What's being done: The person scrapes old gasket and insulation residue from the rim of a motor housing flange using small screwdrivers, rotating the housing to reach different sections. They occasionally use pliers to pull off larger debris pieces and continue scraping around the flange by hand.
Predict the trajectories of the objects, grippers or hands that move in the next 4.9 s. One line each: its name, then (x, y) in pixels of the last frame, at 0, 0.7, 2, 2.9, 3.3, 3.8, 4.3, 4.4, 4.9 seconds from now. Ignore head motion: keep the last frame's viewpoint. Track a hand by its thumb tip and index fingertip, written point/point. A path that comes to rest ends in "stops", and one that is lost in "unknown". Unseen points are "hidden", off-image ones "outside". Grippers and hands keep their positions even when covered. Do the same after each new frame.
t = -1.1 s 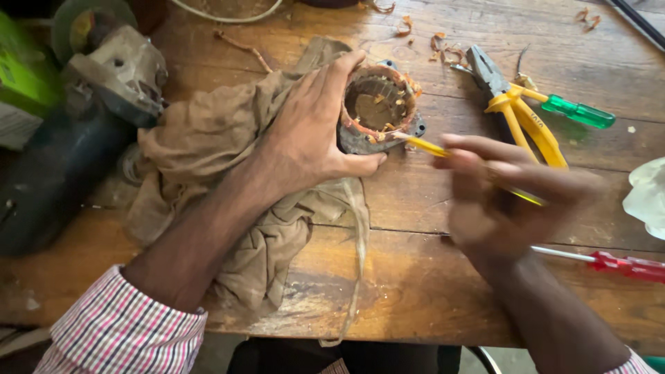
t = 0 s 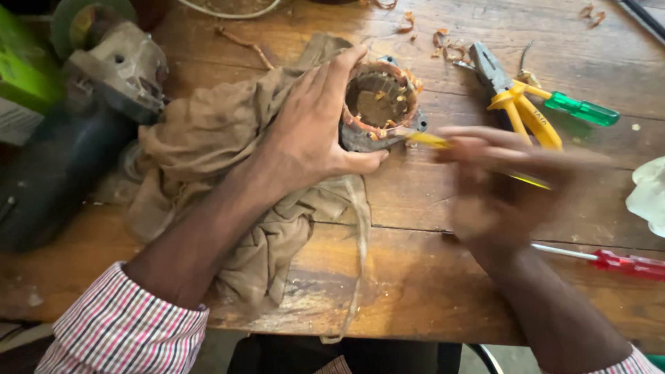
small yellow screwdriver: (462, 153) (467, 152) (487, 121) (482, 158) stops
left hand: (380, 158)/(362, 41) (379, 157)/(362, 41) (378, 158)/(362, 42) (432, 196)/(446, 137) (426, 229)/(475, 183) (412, 261)/(469, 214) (437, 191)/(463, 154) (431, 181)/(450, 143) (443, 206)/(458, 181)
right hand: (462, 144)/(492, 138) (467, 143)/(507, 136) (478, 108)/(515, 104) (549, 125)/(475, 205) (442, 221)/(410, 214) (452, 286)/(456, 304) (580, 165)/(431, 179) (620, 150)/(439, 128) (628, 160)/(394, 164)

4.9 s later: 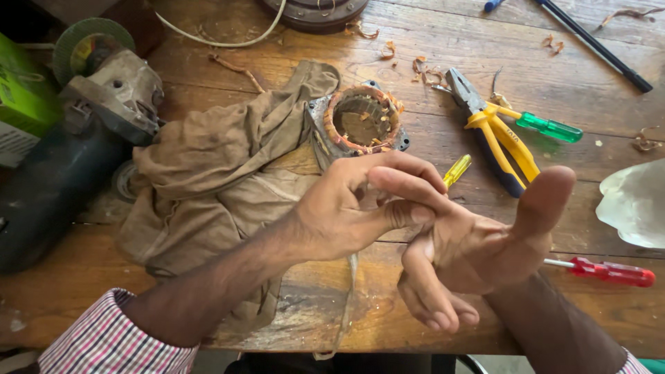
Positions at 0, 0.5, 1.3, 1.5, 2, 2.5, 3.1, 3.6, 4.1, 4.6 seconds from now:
left hand: (425, 221)/(438, 197) (422, 218)/(440, 190) (430, 224)/(432, 205) (429, 233)/(416, 214) (427, 244)/(443, 196) (418, 233)/(401, 240) (440, 225)/(409, 174) (427, 215)/(398, 183) (417, 218)/(405, 183) (373, 163)/(367, 140)
right hand: (585, 175)/(378, 182) (590, 184)/(386, 183) (566, 224)/(379, 167) (442, 296)/(393, 164) (357, 308)/(374, 188) (356, 331)/(356, 202) (366, 211)/(394, 166) (372, 214)/(388, 177) (364, 230)/(385, 185) (445, 151)/(470, 137)

